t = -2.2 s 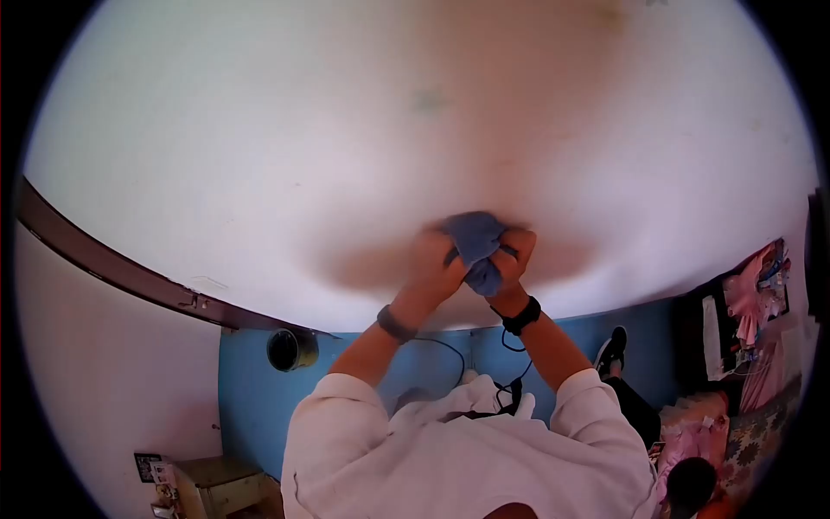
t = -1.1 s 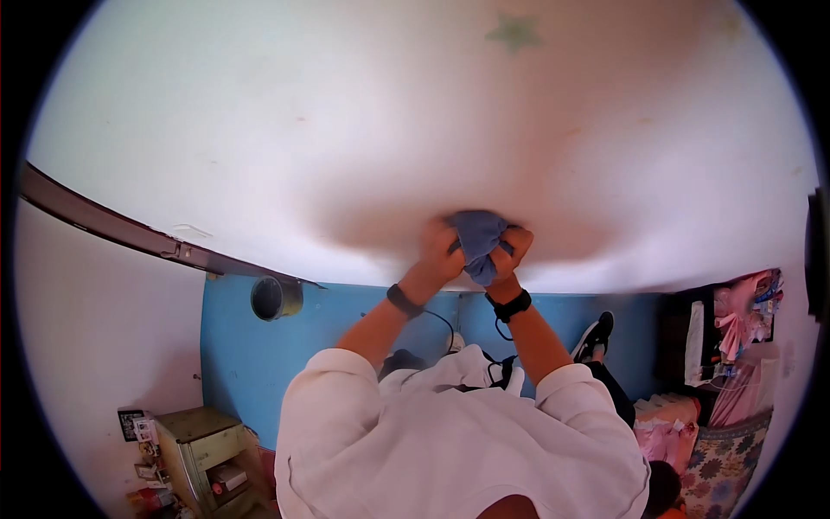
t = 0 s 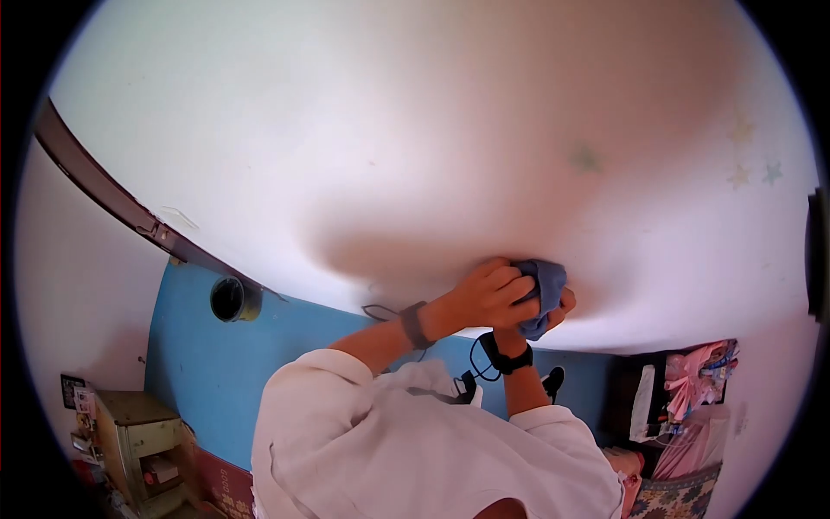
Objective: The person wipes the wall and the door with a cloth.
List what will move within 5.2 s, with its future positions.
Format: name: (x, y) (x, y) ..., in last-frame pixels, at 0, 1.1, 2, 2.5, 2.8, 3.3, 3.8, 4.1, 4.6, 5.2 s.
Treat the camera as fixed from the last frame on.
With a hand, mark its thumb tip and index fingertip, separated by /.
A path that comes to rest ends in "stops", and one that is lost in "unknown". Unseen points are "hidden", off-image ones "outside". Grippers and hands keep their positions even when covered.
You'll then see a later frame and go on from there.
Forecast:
blue cloth: (543, 292) (387, 276) (571, 307) (559, 297) (547, 301) (439, 293) (397, 301) (389, 307) (387, 311) (430, 317)
left hand: (524, 297)/(529, 301) (386, 280)/(383, 259) (555, 314)/(567, 304) (545, 301)/(556, 290) (533, 301)/(544, 294) (429, 294)/(433, 287) (399, 299)/(397, 291) (397, 307)/(396, 304) (387, 306)/(385, 303) (427, 315)/(427, 315)
right hand: (511, 290)/(540, 283) (385, 281)/(392, 272) (552, 302)/(573, 299) (537, 300)/(564, 294) (525, 298)/(552, 295) (427, 293)/(444, 289) (401, 305)/(408, 305) (395, 310)/(400, 310) (392, 319)/(395, 318) (427, 319)/(433, 321)

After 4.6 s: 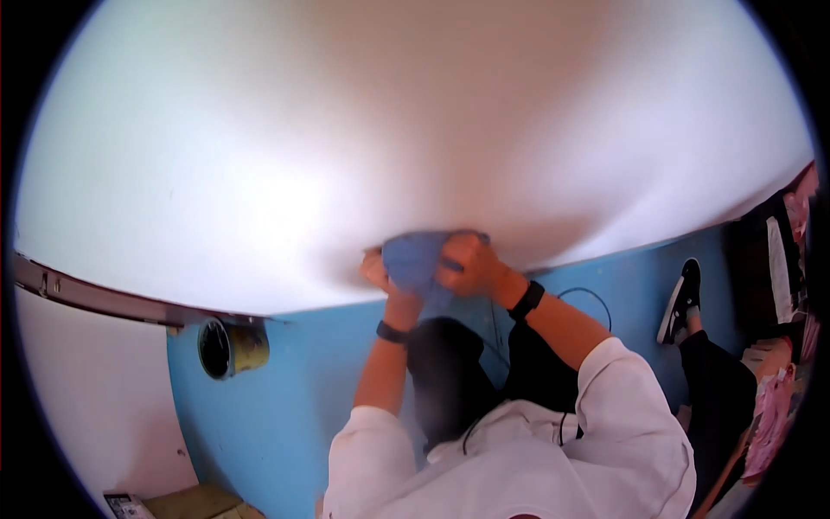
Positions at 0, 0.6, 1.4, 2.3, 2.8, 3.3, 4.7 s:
blue cloth: (418, 263) (563, 179) (603, 181) (490, 226) (504, 264) (553, 236) hidden
left hand: (416, 253)/(410, 250) (545, 179)/(554, 163) (583, 195)/(593, 188) (483, 233)/(491, 224) (498, 264)/(498, 258) (549, 250)/(547, 247) unknown
right hand: (436, 273)/(443, 269) (551, 200)/(583, 182) (593, 197)/(623, 187) (496, 248)/(503, 241) (512, 268)/(515, 270) (552, 244)/(559, 242) unknown

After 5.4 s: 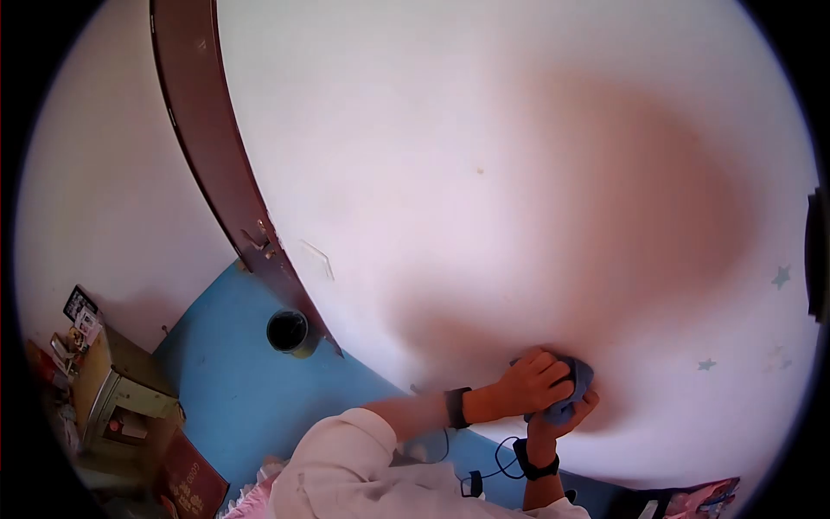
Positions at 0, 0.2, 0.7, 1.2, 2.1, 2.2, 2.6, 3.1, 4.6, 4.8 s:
blue cloth: (572, 387) (549, 378) (398, 293) (289, 227) (245, 186) (253, 189) (258, 198) (250, 197) (219, 173) (232, 188)
left hand: (557, 391)/(562, 387) (530, 383)/(530, 379) (381, 298)/(378, 289) (290, 229)/(286, 221) (251, 184)/(248, 180) (257, 183)/(257, 180) (267, 198)/(262, 195) (249, 200)/(246, 192) (218, 176)/(218, 165) (232, 188)/(230, 178)
right hand: (558, 390)/(567, 391) (529, 378)/(546, 383) (383, 299)/(392, 295) (288, 238)/(282, 227) (251, 206)/(246, 187) (257, 209)/(252, 188) (257, 221)/(255, 200) (244, 204)/(244, 192) (217, 187)/(215, 172) (229, 199)/(229, 186)

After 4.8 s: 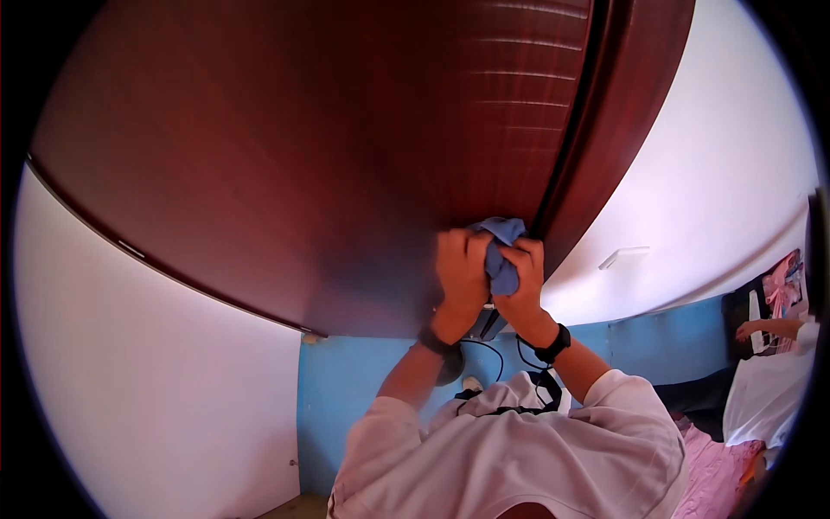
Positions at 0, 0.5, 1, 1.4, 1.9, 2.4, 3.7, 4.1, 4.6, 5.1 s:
blue cloth: (501, 250) (476, 244) (488, 262) (459, 227) (447, 260) (473, 220) (582, 243) (616, 221) (588, 253) (674, 234)
left hand: (488, 251)/(486, 235) (474, 247)/(463, 229) (477, 266)/(474, 247) (456, 230)/(437, 207) (440, 254)/(431, 241) (460, 221)/(450, 197) (567, 250)/(584, 230) (597, 235)/(614, 212) (575, 263)/(589, 239) (651, 244)/(668, 225)
right hand: (491, 272)/(497, 250) (472, 273)/(475, 244) (476, 290)/(484, 261) (455, 256)/(458, 227) (443, 281)/(445, 258) (467, 245)/(471, 219) (561, 249)/(579, 240) (591, 229)/(612, 217) (573, 256)/(589, 252) (644, 241)/(658, 234)

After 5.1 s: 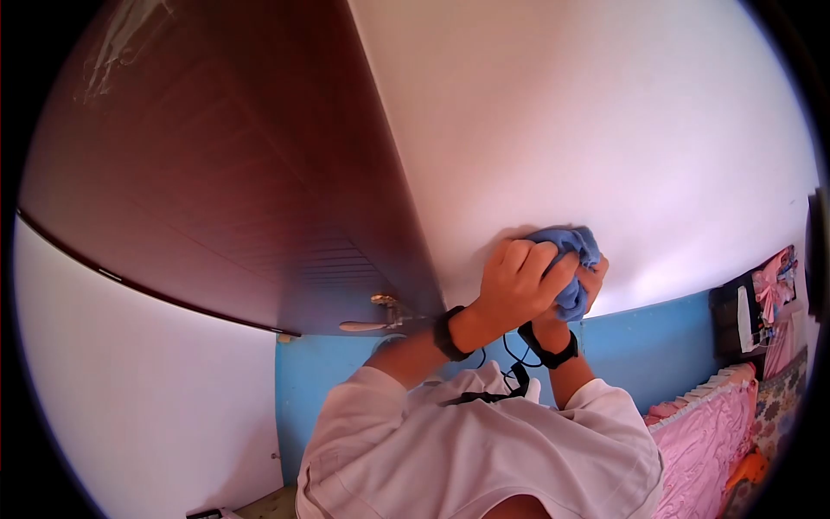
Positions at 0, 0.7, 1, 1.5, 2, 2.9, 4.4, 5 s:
blue cloth: (571, 265) (569, 258) (552, 273) (535, 261) (514, 282) (533, 269) (548, 251) (556, 270)
left hand: (539, 275)/(555, 258) (553, 269)/(567, 245) (540, 284)/(551, 264) (527, 266)/(534, 244) (506, 280)/(511, 264) (521, 274)/(531, 254) (536, 255)/(552, 226) (544, 276)/(561, 253)
right hand: (534, 270)/(552, 263) (546, 263)/(562, 250) (532, 282)/(547, 273) (512, 275)/(536, 256) (499, 286)/(514, 277) (515, 277)/(531, 264) (532, 257)/(550, 245) (544, 272)/(559, 265)

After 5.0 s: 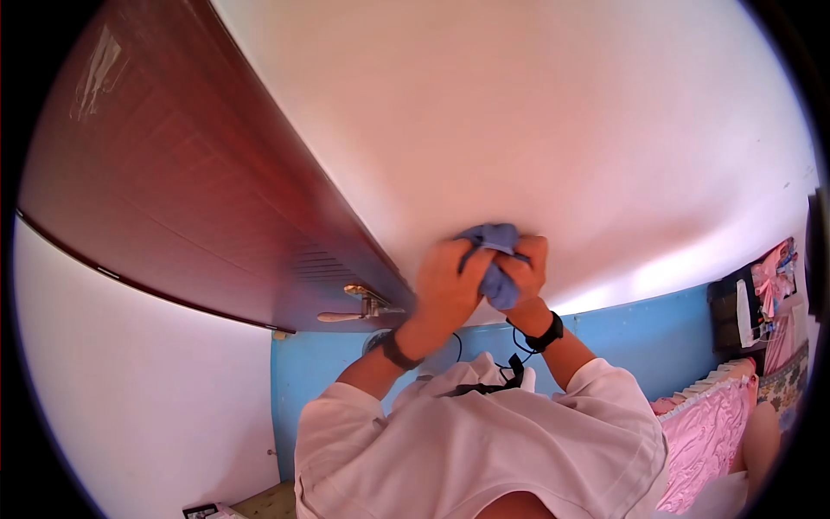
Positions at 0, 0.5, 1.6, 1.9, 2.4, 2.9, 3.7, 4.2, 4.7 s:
blue cloth: (495, 261) (581, 230) (564, 247) (524, 259) (569, 230) (517, 264) (553, 288) (605, 267) (529, 295)
left hand: (483, 267)/(496, 241) (560, 238)/(580, 213) (546, 252)/(562, 230) (506, 267)/(523, 242) (548, 239)/(568, 211) (509, 268)/(520, 246) (546, 294)/(555, 284) (595, 272)/(609, 263) (519, 303)/(526, 290)
right hand: (484, 263)/(498, 255) (561, 226)/(578, 222) (544, 243)/(559, 241) (508, 263)/(522, 255) (547, 236)/(564, 223) (508, 270)/(520, 259) (539, 287)/(553, 286) (591, 263)/(604, 261) (520, 299)/(528, 291)

